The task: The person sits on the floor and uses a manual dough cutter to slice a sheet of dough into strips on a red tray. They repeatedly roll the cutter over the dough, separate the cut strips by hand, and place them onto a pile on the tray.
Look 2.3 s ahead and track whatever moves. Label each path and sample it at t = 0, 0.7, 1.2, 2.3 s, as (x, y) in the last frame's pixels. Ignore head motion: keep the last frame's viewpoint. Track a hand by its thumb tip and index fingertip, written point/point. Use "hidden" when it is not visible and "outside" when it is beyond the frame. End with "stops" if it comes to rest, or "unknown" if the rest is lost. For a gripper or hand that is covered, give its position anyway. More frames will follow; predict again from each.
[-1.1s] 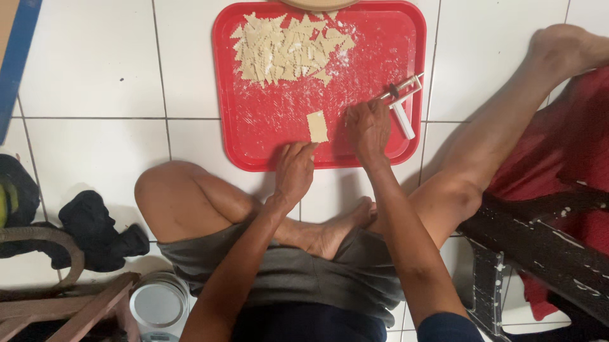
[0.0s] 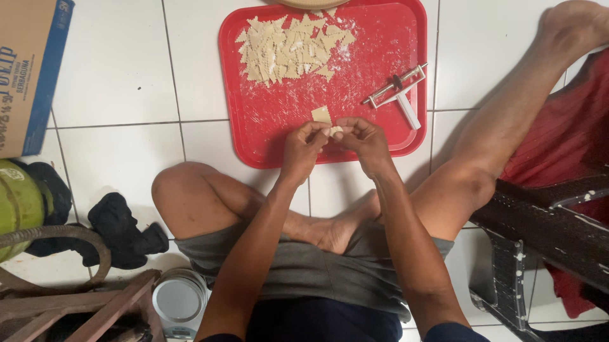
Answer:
white-handled rolling dough cutter: (399, 92) (399, 92) (399, 92) (345, 140)
left hand: (327, 131)/(330, 127) (303, 115)/(295, 97) (330, 137)/(318, 111) (313, 126)/(317, 112)
right hand: (334, 135)/(336, 122) (319, 116)/(313, 98) (324, 125)/(323, 122) (354, 158)/(351, 141)

